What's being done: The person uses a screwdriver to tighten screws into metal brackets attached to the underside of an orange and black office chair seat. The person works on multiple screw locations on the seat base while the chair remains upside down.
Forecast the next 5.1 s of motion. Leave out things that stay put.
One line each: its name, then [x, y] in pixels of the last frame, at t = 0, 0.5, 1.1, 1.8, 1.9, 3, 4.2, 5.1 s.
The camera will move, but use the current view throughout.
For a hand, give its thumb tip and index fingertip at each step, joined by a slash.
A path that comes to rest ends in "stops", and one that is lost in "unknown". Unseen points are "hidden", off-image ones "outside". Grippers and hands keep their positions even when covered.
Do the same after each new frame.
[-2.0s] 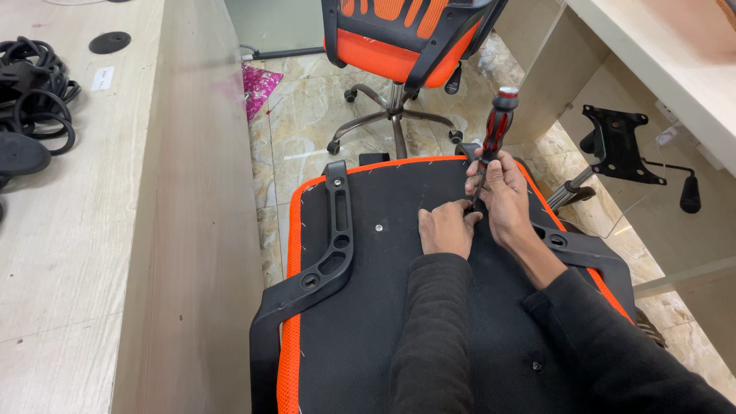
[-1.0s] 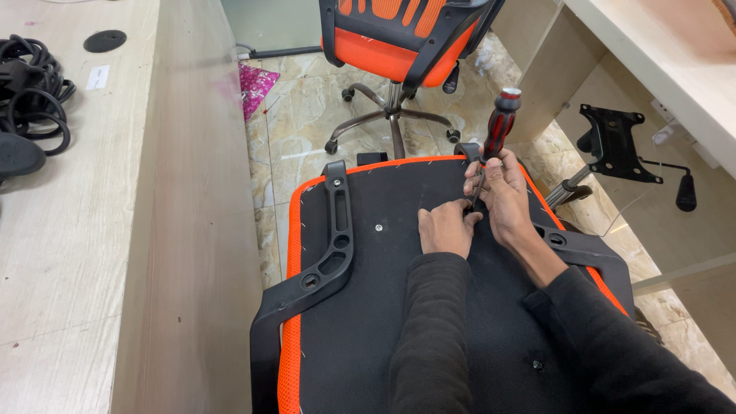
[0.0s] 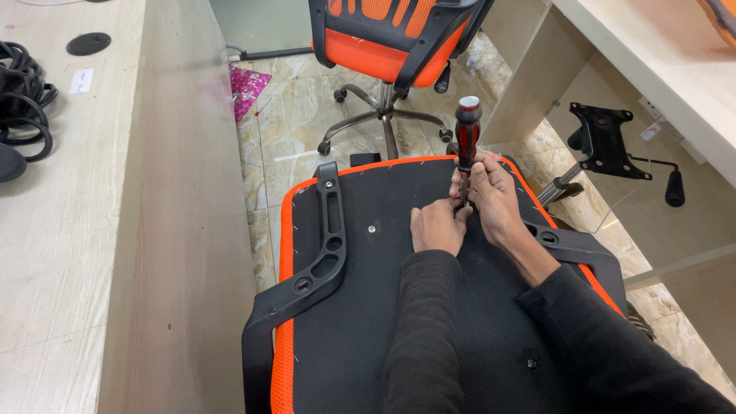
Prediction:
red and black screwdriver: [467, 147] [472, 142] [478, 141] [474, 143] [475, 143] [475, 140] [482, 140] [479, 148]
right hand: [475, 162]/[459, 158] [477, 164]/[469, 152] [478, 160]/[467, 154] [467, 167]/[474, 154] [470, 165]/[469, 153] [479, 158]/[466, 152] [471, 163]/[473, 152] [464, 188]/[468, 185]

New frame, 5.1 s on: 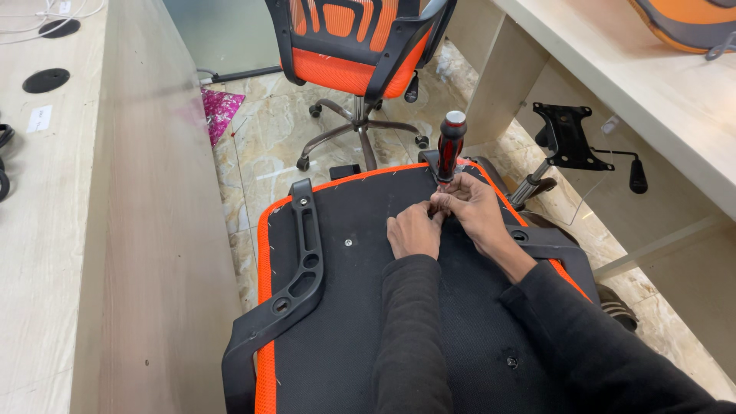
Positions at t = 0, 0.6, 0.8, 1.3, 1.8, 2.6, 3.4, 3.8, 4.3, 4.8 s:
red and black screwdriver: [449, 156] [461, 150] [458, 152] [462, 150] [462, 145] [457, 154] [451, 152] [450, 150] [457, 146] [460, 146]
right hand: [437, 196]/[441, 193] [440, 189]/[443, 188] [442, 190]/[440, 188] [441, 190]/[447, 187] [446, 184]/[440, 185] [439, 190]/[439, 189] [440, 192]/[445, 190] [437, 192]/[437, 189] [443, 185]/[438, 186] [446, 184]/[441, 186]

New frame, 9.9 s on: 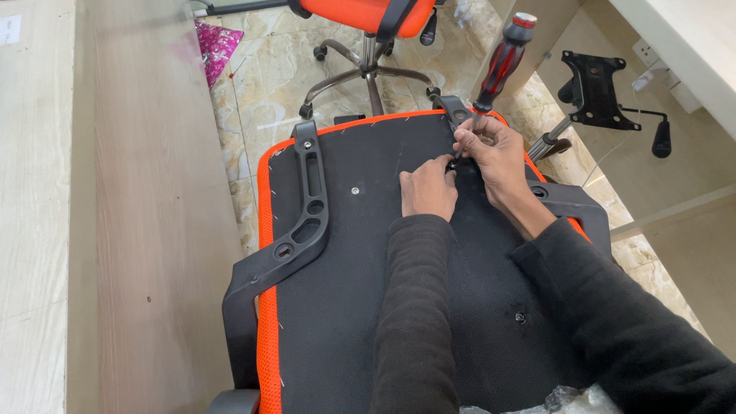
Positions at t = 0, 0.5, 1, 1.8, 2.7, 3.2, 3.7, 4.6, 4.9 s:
red and black screwdriver: [492, 85] [491, 84] [479, 83] [466, 87] [463, 83] [475, 90] [474, 83] [453, 89] [459, 89]
left hand: [453, 172]/[448, 158] [452, 170]/[449, 157] [456, 168]/[449, 157] [458, 154]/[449, 156] [459, 153]/[450, 157] [458, 156]/[452, 155] [460, 155]/[451, 153] stops
right hand: [458, 134]/[460, 131] [462, 128]/[455, 132] [459, 132]/[457, 131] [454, 137]/[452, 133] [451, 136]/[456, 129] [459, 134]/[462, 134] [459, 109]/[463, 96] [464, 108]/[451, 97] [463, 106]/[449, 103]

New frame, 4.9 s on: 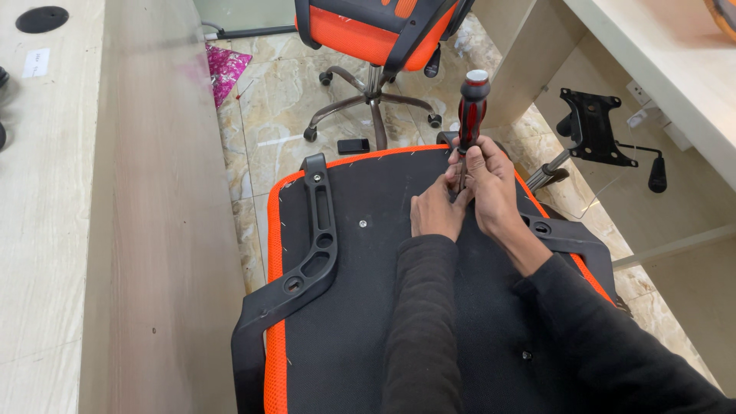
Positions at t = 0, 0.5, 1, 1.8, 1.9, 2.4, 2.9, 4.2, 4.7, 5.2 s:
red and black screwdriver: [468, 128] [470, 127] [496, 105] [430, 195] [415, 214] [423, 242] stops
small dark screw: [458, 192] [458, 192] [460, 196] hidden hidden hidden [449, 205] stops
left hand: [470, 188]/[455, 181] [468, 194]/[454, 191] [468, 198]/[460, 195] [438, 210]/[439, 201] [442, 206]/[443, 194] [434, 204]/[421, 184] [445, 214]/[434, 201] stops
right hand: [471, 145]/[457, 140] [479, 141]/[457, 141] [492, 127]/[486, 120] [447, 211]/[438, 203] [443, 232]/[434, 220] [447, 199]/[448, 193] [456, 205]/[448, 197] [453, 204]/[458, 197] [462, 204]/[450, 196] [454, 204]/[455, 195]

